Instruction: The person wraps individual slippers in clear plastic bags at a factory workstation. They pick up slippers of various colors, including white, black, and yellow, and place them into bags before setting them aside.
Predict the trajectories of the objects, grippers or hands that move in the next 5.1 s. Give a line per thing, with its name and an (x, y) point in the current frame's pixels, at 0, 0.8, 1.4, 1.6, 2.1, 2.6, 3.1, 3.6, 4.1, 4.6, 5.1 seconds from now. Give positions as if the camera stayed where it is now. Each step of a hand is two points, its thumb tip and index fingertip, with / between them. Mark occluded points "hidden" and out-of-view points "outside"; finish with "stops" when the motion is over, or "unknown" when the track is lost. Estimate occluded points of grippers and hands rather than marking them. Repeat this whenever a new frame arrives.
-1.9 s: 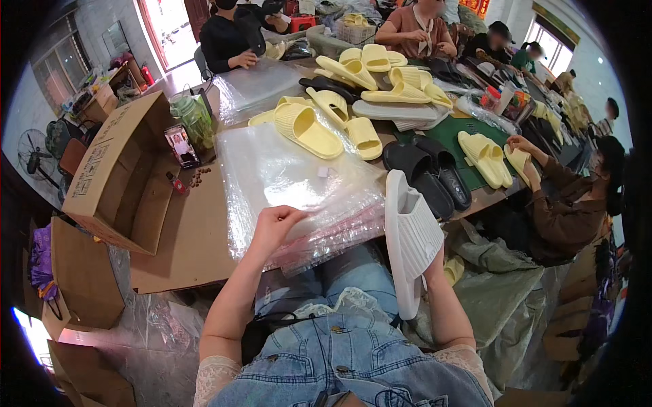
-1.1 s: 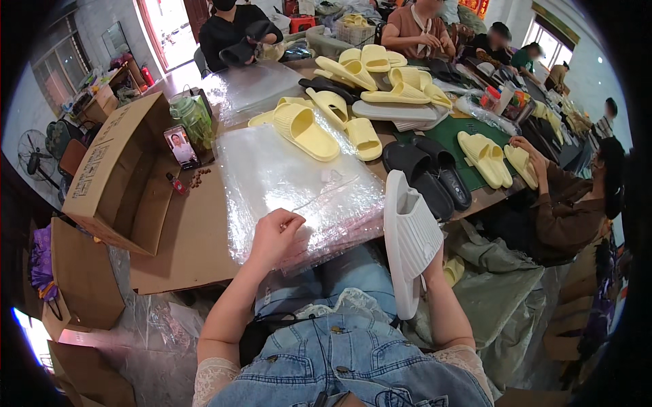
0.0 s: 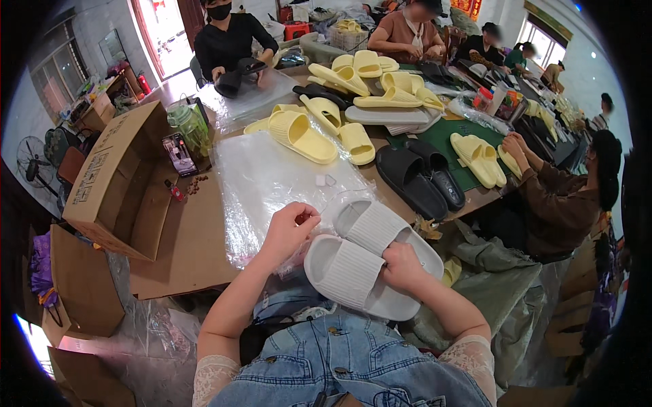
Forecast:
pair of white slippers: (371, 259) (341, 243) (300, 198) (305, 183) (309, 205) (308, 202) (308, 209) (426, 284) (452, 279) (441, 259) hidden
clear plastic bag: (293, 201) (301, 206) (310, 214) (313, 202) (315, 221) (310, 214) (311, 214) (430, 287) (452, 279) (441, 259) hidden
left hand: (318, 219)/(316, 217) (349, 233)/(347, 228) (372, 283)/(371, 278) (363, 284)/(362, 279) (330, 268)/(329, 254) (276, 204)/(257, 187) (265, 208)/(252, 192) (270, 210)/(264, 198) (268, 210)/(262, 197) (274, 213)/(267, 199) (304, 232)/(293, 211)
right hand: (377, 270)/(378, 262) (336, 245)/(337, 242) (293, 188)/(305, 189) (297, 172)/(311, 178) (336, 278)/(330, 253) (304, 200)/(325, 196) (310, 202)/(321, 202) (438, 284)/(442, 283) (460, 262)/(464, 264) (444, 191)/(450, 183) (416, 175)/(427, 178)

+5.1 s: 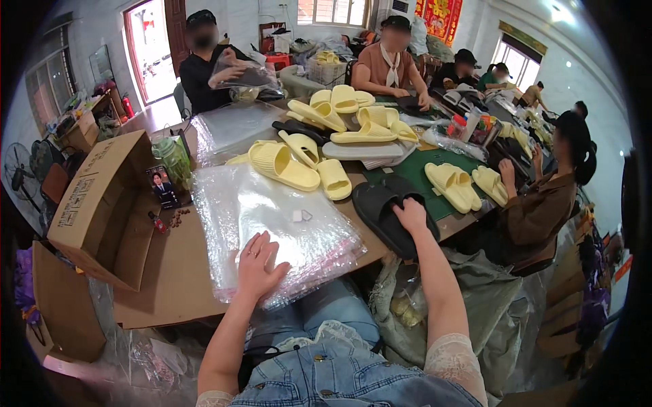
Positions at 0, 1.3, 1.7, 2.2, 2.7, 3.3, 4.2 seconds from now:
pair of black slippers: (394, 214) (396, 223) (396, 222) (395, 223) (396, 224) (390, 257) (336, 290)
left hand: (286, 266)/(275, 245) (291, 276)/(283, 247) (288, 272)/(282, 247) (289, 270)/(283, 246) (285, 267)/(282, 249) (277, 251)/(276, 246) (277, 256)/(276, 252)
right hand: (393, 207)/(403, 209) (393, 215)/(404, 219) (394, 216)/(404, 218) (394, 214)/(403, 217) (393, 216)/(403, 220) (405, 253)/(403, 245) (348, 289)/(357, 282)

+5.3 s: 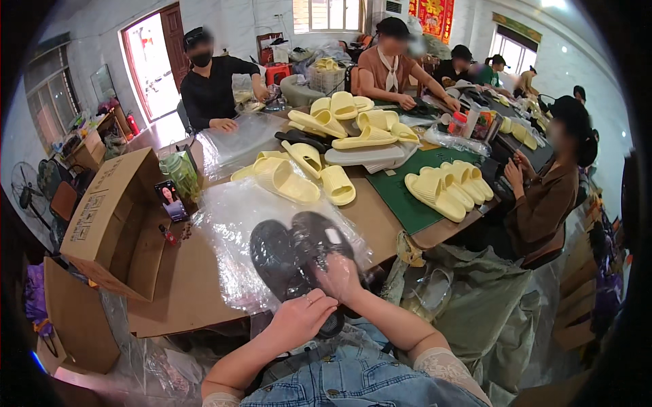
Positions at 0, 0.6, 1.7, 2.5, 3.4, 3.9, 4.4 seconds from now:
pair of black slippers: (304, 265) (312, 258) (297, 247) (292, 246) (364, 274) (468, 264) (453, 301)
clear plastic bag: (295, 249) (317, 254) (314, 260) (304, 256) (379, 273) (462, 266) (449, 301)
left hand: (331, 310)/(332, 303) (324, 279)/(335, 266) (292, 253)/(273, 225) (277, 252)/(257, 232) (278, 251)/(266, 234) (265, 253)/(257, 236) (266, 254)/(257, 237)
right hand: (312, 264)/(326, 268) (311, 263)/(320, 262) (321, 289)/(326, 260) (307, 237)/(325, 236) (396, 252)/(403, 257) (467, 262)/(473, 268) (457, 294)/(463, 295)

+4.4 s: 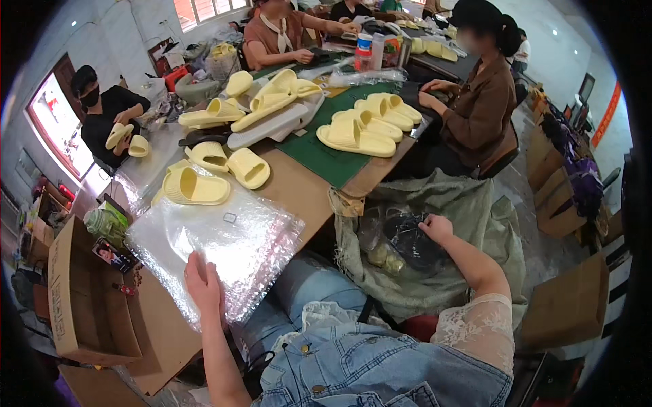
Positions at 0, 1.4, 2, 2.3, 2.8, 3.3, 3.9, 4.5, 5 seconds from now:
pair of black slippers: (413, 239) (344, 270) stops
pair of yellow slippers: (229, 162) (231, 161) (231, 160) (202, 241) (208, 244) (213, 254) (225, 223) (234, 225) (256, 233)
clear plastic bag: (410, 239) (344, 270) stops
left hand: (209, 265)/(194, 253) (218, 263)/(200, 251) (218, 262)/(201, 251) (207, 263)/(203, 252) stops
right hand: (420, 225)/(427, 223) (257, 168)/(246, 153) (260, 157)/(262, 151) (226, 231)/(218, 221) (216, 219)/(211, 215) (223, 244)/(200, 234) (222, 228)/(226, 206) (226, 215)/(241, 214) (250, 227)/(264, 227)

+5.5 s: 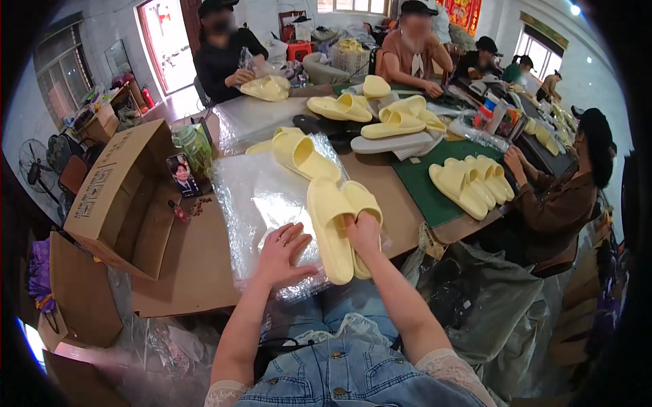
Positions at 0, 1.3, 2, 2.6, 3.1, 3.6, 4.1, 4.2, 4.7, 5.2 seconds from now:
pair of yellow slippers: (344, 228) (404, 274) (396, 278) (388, 281) (363, 278) (336, 272) (311, 242) (318, 221) (321, 210) (323, 213)
clear plastic bag: (290, 226) (290, 226) (298, 223) (299, 226) (294, 226) (305, 232) (324, 258) (331, 243) (327, 229) (327, 231)
left hand: (313, 270)/(307, 237) (311, 257)/(307, 240) (320, 277)/(316, 252) (294, 245)/(297, 243) (311, 247)/(312, 243) (344, 277)/(345, 271) (371, 341)/(377, 335) (371, 337)/(378, 331) (333, 288)/(335, 275) (304, 240)/(303, 216)
right hand: (345, 215)/(354, 224) (401, 264)/(400, 249) (388, 270)/(389, 256) (383, 274)/(383, 261) (369, 287)/(376, 281) (340, 280)/(345, 275) (319, 238)/(328, 239) (321, 219)/(331, 221) (313, 204)/(328, 202) (318, 215)/(329, 198)

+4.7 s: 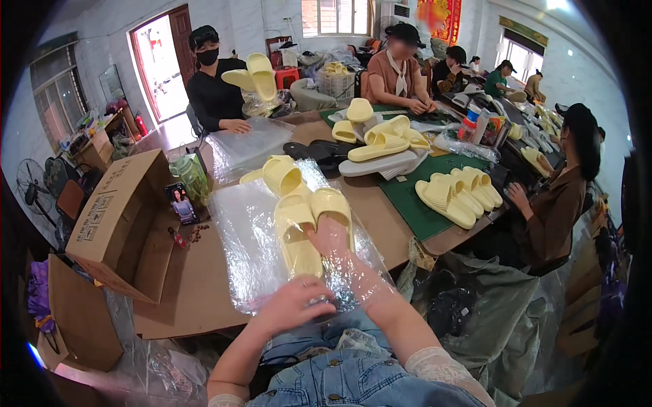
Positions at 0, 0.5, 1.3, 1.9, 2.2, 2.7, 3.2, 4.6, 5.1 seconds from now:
pair of yellow slippers: (314, 232) (316, 235) (315, 236) (313, 235) (318, 237) (316, 234) (311, 233) (452, 319) (431, 314)
clear plastic bag: (320, 249) (321, 251) (323, 251) (324, 250) (328, 251) (320, 248) (317, 243) (448, 317) (431, 310)
left hand: (329, 304)/(330, 291) (300, 261)/(297, 238) (299, 261)/(297, 239) (299, 260)/(297, 238) (300, 258)/(298, 237) (293, 260)/(297, 249) (289, 258)/(288, 238) (285, 250)/(282, 240) (282, 251)/(281, 243)
right hand: (306, 227)/(321, 225) (312, 237)/(322, 220) (311, 237)/(321, 220) (315, 263)/(320, 237) (335, 344)/(323, 331) (311, 240)/(332, 224) (313, 232)/(324, 226) (450, 314)/(458, 310) (440, 232)/(444, 223)

